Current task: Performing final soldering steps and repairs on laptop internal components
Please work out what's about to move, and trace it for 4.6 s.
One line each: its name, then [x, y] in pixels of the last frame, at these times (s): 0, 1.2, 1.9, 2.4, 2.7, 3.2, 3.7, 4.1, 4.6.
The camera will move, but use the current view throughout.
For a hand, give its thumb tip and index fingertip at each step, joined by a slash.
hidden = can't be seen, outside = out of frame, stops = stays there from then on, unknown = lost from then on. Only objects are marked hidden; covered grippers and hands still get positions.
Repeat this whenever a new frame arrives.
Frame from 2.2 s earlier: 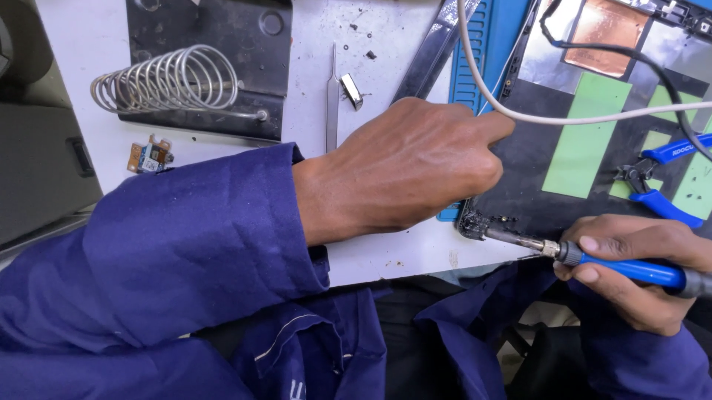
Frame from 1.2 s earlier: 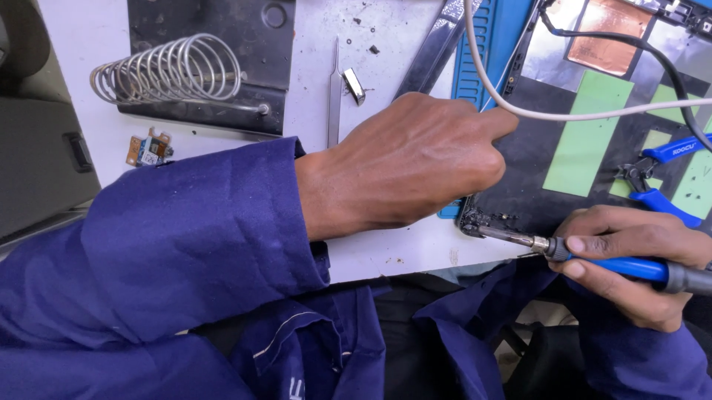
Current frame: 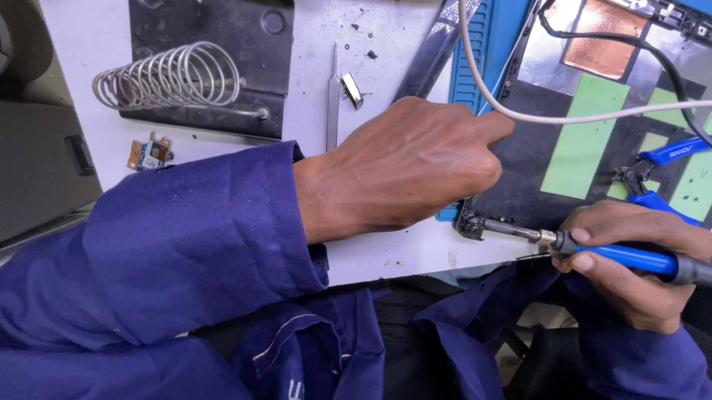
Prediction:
blue-handled soldering iron: [601, 251] [615, 256] [610, 257] [645, 238] [627, 232] [618, 231] [618, 234] [615, 239] [615, 240]
left hand: [447, 146]/[439, 183] [468, 185]/[446, 181] [464, 174]/[441, 181] [464, 182]/[442, 181] [462, 183]/[438, 186] [456, 172]/[436, 184] [461, 175]/[440, 185] [463, 184]/[440, 185] [460, 172]/[439, 187]
right hand: [569, 256]/[580, 237] [577, 246]/[580, 233] [580, 245]/[586, 229] [621, 246]/[632, 228] [609, 225]/[627, 229] [602, 221]/[605, 224] [601, 225]/[604, 228] [594, 232]/[597, 232] [594, 234]/[599, 232]

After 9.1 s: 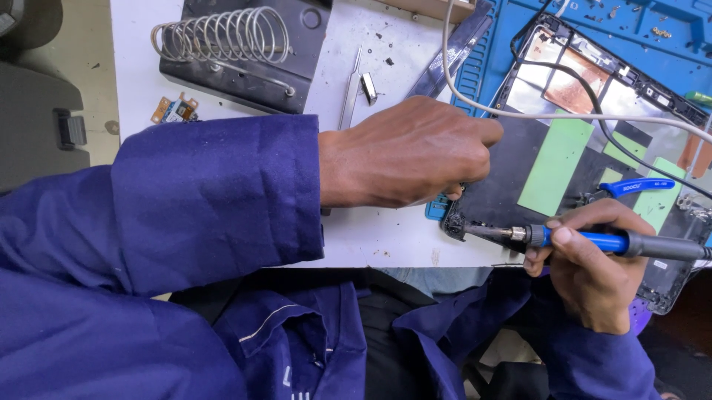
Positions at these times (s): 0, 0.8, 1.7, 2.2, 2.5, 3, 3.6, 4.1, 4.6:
right hand: [552, 230]/[557, 232] [567, 222]/[567, 225] [557, 224]/[559, 227] [558, 225]/[559, 226] [563, 225]/[563, 227] [562, 226]/[563, 227] [553, 228]/[556, 230] stops

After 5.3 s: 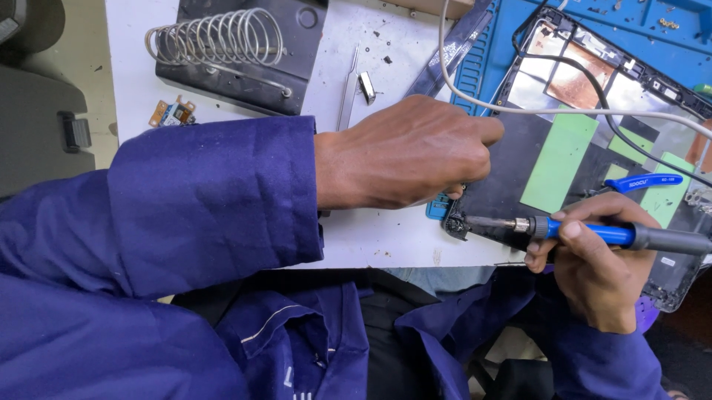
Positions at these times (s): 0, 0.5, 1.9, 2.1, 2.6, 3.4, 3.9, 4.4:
blue-handled soldering iron: [576, 231] [574, 233] [574, 252] [595, 257] [586, 235] [591, 235] stops
right hand: [565, 221]/[562, 222] [559, 224]/[559, 223] [551, 258]/[559, 251] [572, 256]/[578, 247] [570, 224]/[562, 223] [580, 221]/[568, 224] [577, 224]/[568, 225] [574, 229]/[569, 226]

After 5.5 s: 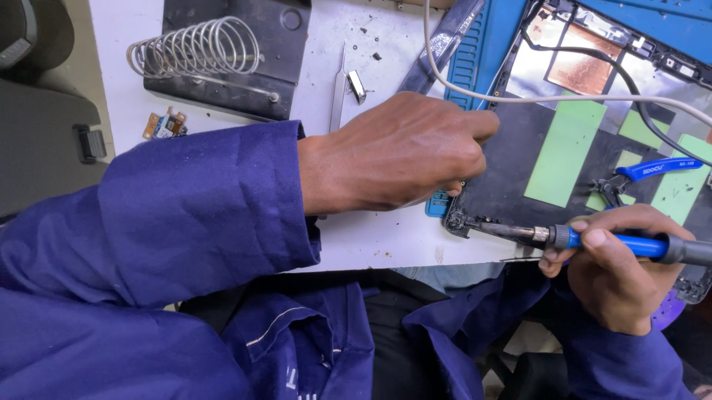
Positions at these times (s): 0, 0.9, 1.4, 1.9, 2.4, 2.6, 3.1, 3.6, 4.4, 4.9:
blue-handled soldering iron: [601, 240] [596, 244] [595, 246] [595, 248] [595, 246] [595, 247] [594, 247] [595, 257] [583, 250] [600, 241]
left hand: [449, 173]/[428, 173] [449, 167]/[430, 173] [448, 161]/[428, 173] [449, 162]/[430, 172] [449, 163]/[430, 173] [449, 158]/[431, 173] [449, 161]/[431, 174] [439, 157]/[428, 172] [436, 154]/[428, 172] [445, 166]/[428, 173]
right hand: [585, 230]/[582, 230] [580, 233]/[578, 237] [577, 239]/[578, 234] [579, 244]/[575, 235] [579, 238]/[575, 235] [577, 241]/[574, 236] [577, 240]/[575, 239] [567, 259]/[581, 249] [556, 260]/[557, 252] [573, 252]/[582, 243]

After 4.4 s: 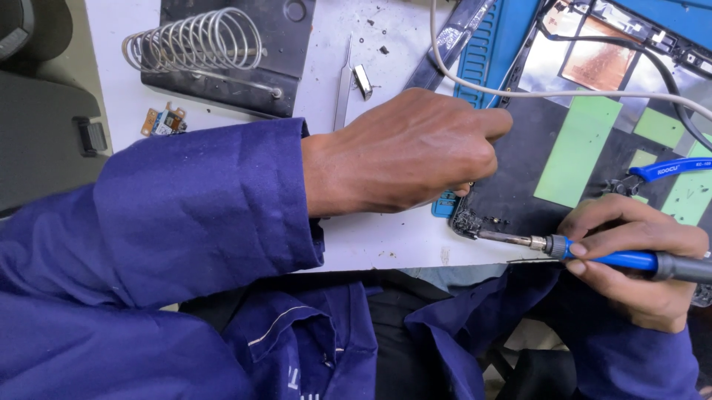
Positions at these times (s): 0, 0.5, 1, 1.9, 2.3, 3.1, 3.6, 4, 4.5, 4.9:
blue-handled soldering iron: [596, 252] [614, 243] [607, 248] [622, 250] [613, 245] [619, 242] [623, 240] [603, 236] [605, 237] [597, 240]
left hand: [445, 152]/[437, 171] [454, 164]/[437, 171] [453, 163]/[437, 170] [449, 154]/[441, 173] [450, 154]/[438, 173] [447, 149]/[439, 170] [447, 150]/[440, 171] [450, 152]/[439, 173] [449, 151]/[440, 174] [453, 159]/[441, 175]
right hand: [568, 262]/[569, 254] [584, 253]/[594, 245] [587, 241]/[596, 237] [610, 237]/[617, 242] [588, 231]/[593, 233] [601, 232]/[602, 233] [610, 235]/[613, 226] [585, 237]/[580, 223] [581, 236]/[583, 224] [576, 240]/[572, 226]

